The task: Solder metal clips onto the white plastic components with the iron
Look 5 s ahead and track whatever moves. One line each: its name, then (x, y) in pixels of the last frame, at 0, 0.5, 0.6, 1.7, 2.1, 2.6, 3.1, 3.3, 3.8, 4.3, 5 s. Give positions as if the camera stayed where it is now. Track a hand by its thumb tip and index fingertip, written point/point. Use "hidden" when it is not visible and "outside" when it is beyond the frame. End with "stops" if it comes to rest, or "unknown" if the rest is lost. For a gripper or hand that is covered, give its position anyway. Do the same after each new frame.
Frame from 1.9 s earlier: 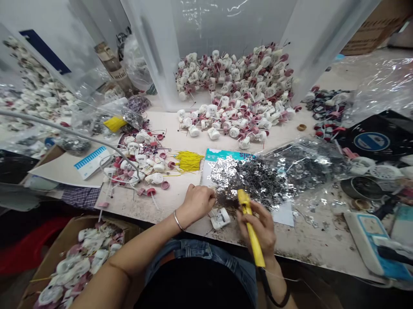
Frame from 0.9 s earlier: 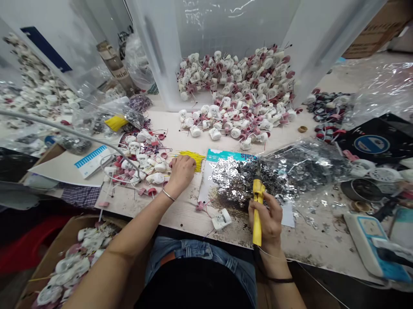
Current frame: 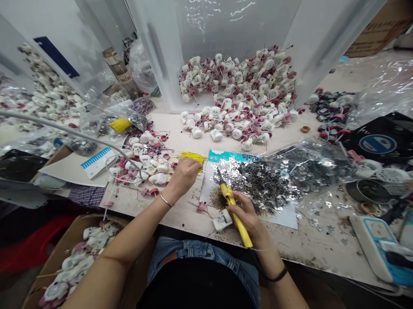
yellow soldering iron: (234, 212) (266, 232) (268, 238) (262, 261) (267, 259) (259, 260) (266, 253) (246, 228) (247, 219) (240, 212) (254, 245)
white plastic component with wires: (222, 221) (222, 221) (222, 221) (222, 221) (222, 221) (222, 221) (222, 221) (222, 226) (226, 212) (224, 205) (220, 207)
short yellow wire: (201, 166) (230, 201) (224, 199) (221, 203) (220, 203) (221, 203) (217, 201) hidden hidden hidden hidden
left hand: (200, 169)/(202, 172) (226, 201)/(225, 206) (223, 199)/(222, 205) (217, 203)/(216, 209) (217, 204)/(216, 208) (217, 202)/(215, 207) (213, 204)/(214, 206) (226, 210)/(229, 213) (213, 223)/(223, 222) (219, 210)/(223, 211) (214, 215)/(217, 220)
right hand: (233, 212)/(228, 210) (252, 222)/(259, 216) (254, 225)/(261, 215) (258, 258)/(251, 242) (262, 261)/(261, 245) (255, 257)/(248, 240) (250, 241)/(255, 235) (234, 221)/(237, 228) (232, 210)/(236, 214) (227, 209)/(232, 212) (243, 237)/(244, 226)

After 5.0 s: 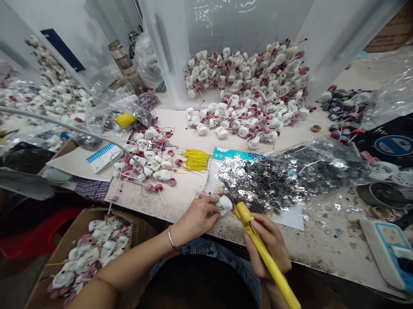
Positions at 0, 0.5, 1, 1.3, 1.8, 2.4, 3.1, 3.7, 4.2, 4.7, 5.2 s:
yellow soldering iron: (259, 245) (265, 268) (255, 266) (261, 266) (236, 217) (249, 217) (258, 233) (280, 237) (236, 214) (252, 222) (245, 220)
white plastic component with wires: (224, 205) (224, 202) (225, 203) (225, 203) (223, 204) (135, 226) hidden hidden hidden hidden hidden
white plastic component with wires: (222, 132) (222, 132) (222, 132) (222, 132) (222, 132) (222, 132) (219, 123) (225, 191) (221, 206) (228, 205) (228, 203)
left hand: (218, 213)/(221, 218) (218, 209)/(221, 217) (217, 211)/(217, 220) (217, 211)/(215, 221) (217, 210)/(215, 221) (147, 227)/(147, 218) (222, 135)/(229, 131) (226, 198)/(218, 193) (226, 228)/(219, 227) (221, 216)/(222, 218) (219, 210)/(218, 214)
right hand: (248, 236)/(250, 226) (265, 272)/(256, 254) (261, 274)/(248, 255) (266, 274)/(253, 255) (231, 212)/(230, 214) (234, 208)/(238, 215) (246, 224)/(249, 233) (261, 221)/(266, 232) (231, 208)/(228, 210) (234, 217)/(245, 221) (236, 212)/(235, 214)

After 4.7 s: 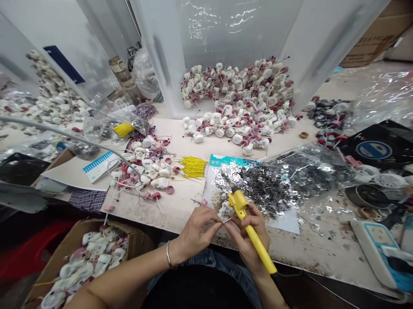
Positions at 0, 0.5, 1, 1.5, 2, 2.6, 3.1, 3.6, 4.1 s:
yellow soldering iron: (249, 227) (243, 226) (260, 264) (253, 246) (248, 232) (251, 238) (247, 233) (261, 257) (253, 256)
white plastic component with wires: (225, 211) (226, 209) (227, 207) (226, 208) (226, 210) (227, 215) (219, 217) (225, 224) (225, 224)
left hand: (219, 222)/(220, 225) (217, 217)/(216, 221) (216, 213)/(217, 219) (216, 214)/(216, 220) (222, 226)/(220, 212) (220, 205)/(220, 209) (217, 200)/(217, 202) (211, 204)/(212, 207) (212, 204)/(212, 209)
right hand: (232, 223)/(242, 227) (234, 218)/(233, 220) (264, 273)/(259, 258) unknown

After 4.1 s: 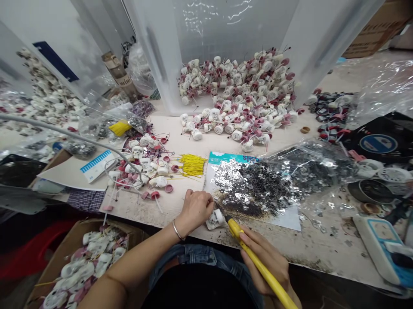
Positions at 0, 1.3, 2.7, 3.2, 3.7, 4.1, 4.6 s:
yellow soldering iron: (253, 255) (255, 196) (285, 247) (265, 246) (269, 254) (259, 252) (259, 251)
short yellow wire: hidden hidden (242, 195) (216, 191) (216, 196) (216, 199) (216, 200)
left hand: (211, 202)/(211, 207) (194, 179)/(195, 181) (237, 196)/(236, 198) (213, 194)/(216, 193) (211, 195)/(214, 199) (212, 199)/(213, 203) (211, 200)/(213, 203)
right hand: (249, 251)/(242, 236) (253, 200)/(245, 193) (269, 229)/(269, 234) (251, 234)/(256, 223) (259, 248)/(258, 232) (251, 245)/(243, 229) (252, 243)/(242, 227)

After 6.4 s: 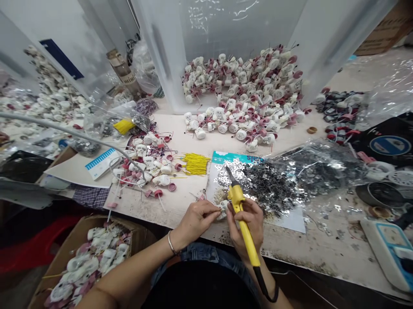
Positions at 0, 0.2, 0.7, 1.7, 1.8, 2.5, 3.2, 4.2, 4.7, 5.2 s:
yellow soldering iron: (243, 224) (245, 227) (249, 233) (256, 247) (258, 249) (249, 230) (258, 233) (237, 227) (245, 230) (265, 253)
white plastic component with wires: (201, 134) (201, 134) (201, 134) (201, 134) (201, 134) (201, 134) (205, 132) (222, 213) (227, 212) (227, 210)
left hand: (219, 212)/(222, 215) (216, 214)/(219, 217) (212, 215)/(215, 219) (213, 218)/(213, 215) (215, 219)/(213, 210) (167, 218)/(166, 209) (208, 137)/(206, 130) (196, 226)/(202, 224) (220, 215)/(221, 217) (219, 216)/(220, 219)

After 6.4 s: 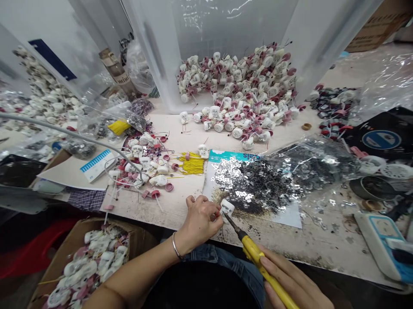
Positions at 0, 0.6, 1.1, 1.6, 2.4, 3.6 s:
yellow soldering iron: (265, 269) (240, 219) (262, 240) (267, 247) (273, 253) (271, 254)
white plastic component with wires: (226, 208) (224, 210) (227, 217) stops
left hand: (218, 216)/(218, 223) (217, 217)/(217, 215) (220, 195)/(220, 198) (221, 196)/(223, 197) (220, 196)/(221, 201) (221, 198)/(220, 204)
right hand: (272, 279)/(260, 261) (235, 214)/(232, 217) (247, 224)/(248, 232) (257, 238)/(258, 223) (264, 247)/(261, 232) (264, 249)/(261, 231)

